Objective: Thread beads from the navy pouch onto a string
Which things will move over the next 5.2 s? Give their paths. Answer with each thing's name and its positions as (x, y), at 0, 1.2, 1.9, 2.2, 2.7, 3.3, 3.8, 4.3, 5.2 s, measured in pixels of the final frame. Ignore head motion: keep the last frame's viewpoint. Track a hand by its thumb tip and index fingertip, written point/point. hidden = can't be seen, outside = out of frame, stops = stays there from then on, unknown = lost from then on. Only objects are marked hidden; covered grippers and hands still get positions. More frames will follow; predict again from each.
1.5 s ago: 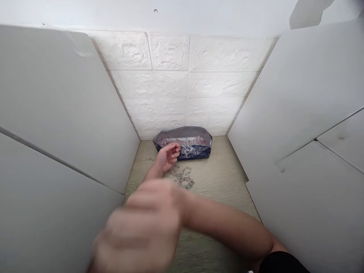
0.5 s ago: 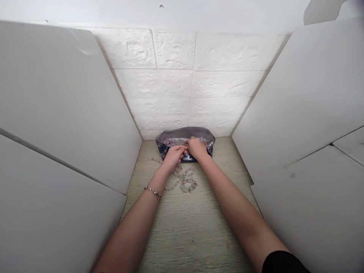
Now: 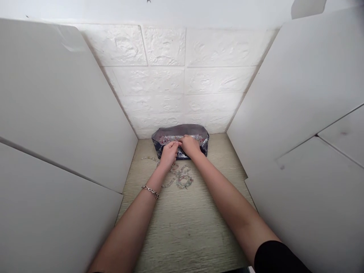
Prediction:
right hand: (182, 142)/(181, 144) (179, 138)/(177, 139) (179, 140)/(178, 140) (177, 141)/(177, 141) (177, 139)/(175, 140) (179, 137)/(176, 140) (179, 138)/(175, 140) (179, 138)/(175, 140) (174, 139)/(173, 145)

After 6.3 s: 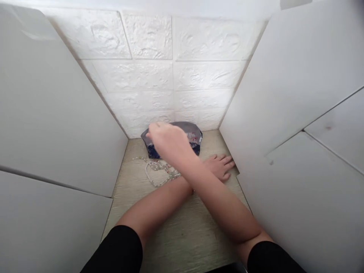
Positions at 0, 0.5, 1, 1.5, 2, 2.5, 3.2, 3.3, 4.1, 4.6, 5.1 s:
beaded string: (160, 171) (150, 173) (149, 170) (150, 171) (155, 180) (165, 175) (169, 176) stops
left hand: (230, 174)/(235, 163) (240, 171)/(241, 172) (238, 170)/(238, 171) (239, 169)/(241, 168) (225, 164)/(229, 160) (217, 166)/(218, 169) (165, 141)/(162, 138) (166, 142)/(162, 142) (167, 138)/(167, 139) (170, 140)/(171, 142) (171, 140)/(171, 141)
right hand: (152, 133)/(154, 137) (144, 149)/(143, 153) (146, 147)/(144, 151) (146, 149)/(144, 153) (136, 155)/(138, 159) (188, 114)/(190, 121) (188, 119)/(190, 124) (189, 123)/(190, 128) (179, 138)/(181, 143) (176, 143)/(180, 147) (176, 144)/(179, 148)

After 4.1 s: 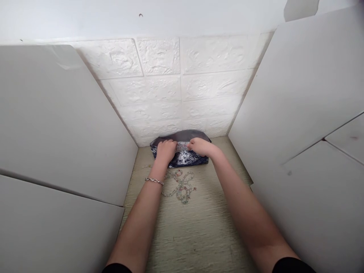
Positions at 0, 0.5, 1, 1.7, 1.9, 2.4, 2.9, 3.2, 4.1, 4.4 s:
left hand: (176, 146)/(176, 146) (179, 148)/(179, 149) (179, 148)/(180, 149) (170, 143)/(171, 143) (173, 146)/(175, 145) (176, 149)/(177, 151) (172, 145)/(172, 144) (180, 146)/(180, 146) (174, 136)/(174, 134) (174, 135)/(174, 133)
right hand: (188, 146)/(190, 151) (185, 151)/(189, 155) (185, 152)/(188, 156) (189, 134)/(188, 140) (187, 135)/(188, 140) (185, 138)/(185, 142) (189, 135)/(187, 136) (186, 137)/(185, 139) (187, 137)/(184, 133) (186, 136)/(184, 137)

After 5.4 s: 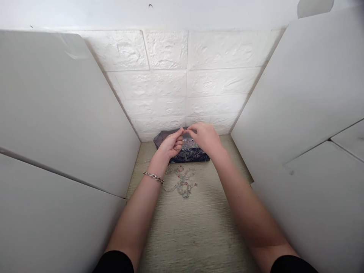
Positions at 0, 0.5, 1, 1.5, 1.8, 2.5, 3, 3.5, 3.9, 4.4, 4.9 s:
left hand: (184, 129)/(186, 133) (184, 129)/(185, 133) (185, 130)/(186, 134) (185, 130)/(185, 135) (185, 130)/(184, 135) (184, 131)/(185, 135) (179, 135)/(182, 128) (178, 131)/(180, 128) (181, 130)/(183, 129) stops
right hand: (189, 131)/(187, 132) (190, 130)/(188, 132) (191, 131)/(190, 133) (189, 131)/(189, 133) (188, 131)/(188, 134) (189, 133)/(188, 138) (192, 127)/(193, 129) (195, 125)/(193, 128) (195, 127)/(194, 129) (191, 131)/(191, 132) (190, 132)/(191, 133)

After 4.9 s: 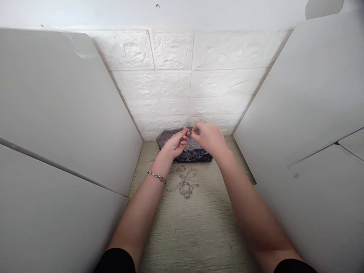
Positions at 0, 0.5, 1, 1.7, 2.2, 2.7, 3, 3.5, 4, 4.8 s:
left hand: (186, 130)/(188, 131) (188, 130)/(190, 132) (189, 130)/(190, 133) (188, 129)/(189, 133) (186, 133)/(189, 128) (187, 134)/(192, 131) (189, 136)/(193, 131) (187, 136)/(191, 129) (181, 128)/(184, 126) (204, 130)/(208, 129)
right hand: (193, 132)/(194, 133) (193, 132)/(194, 133) (191, 132)/(190, 133) (190, 132)/(190, 137) (196, 127)/(197, 130) (196, 128)/(195, 132) (197, 128)/(196, 132) (196, 130)/(195, 133) (195, 130)/(195, 134) (196, 121)/(194, 124)

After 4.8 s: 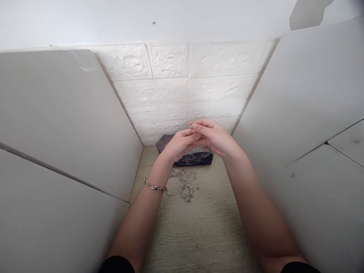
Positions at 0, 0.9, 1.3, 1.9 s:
left hand: (202, 134)/(206, 133) (154, 105)/(163, 110) (159, 111)/(171, 110) (181, 119)/(189, 124)
right hand: (194, 126)/(192, 128) (266, 103)/(267, 103) (265, 108)/(262, 108) (193, 124)/(192, 127)

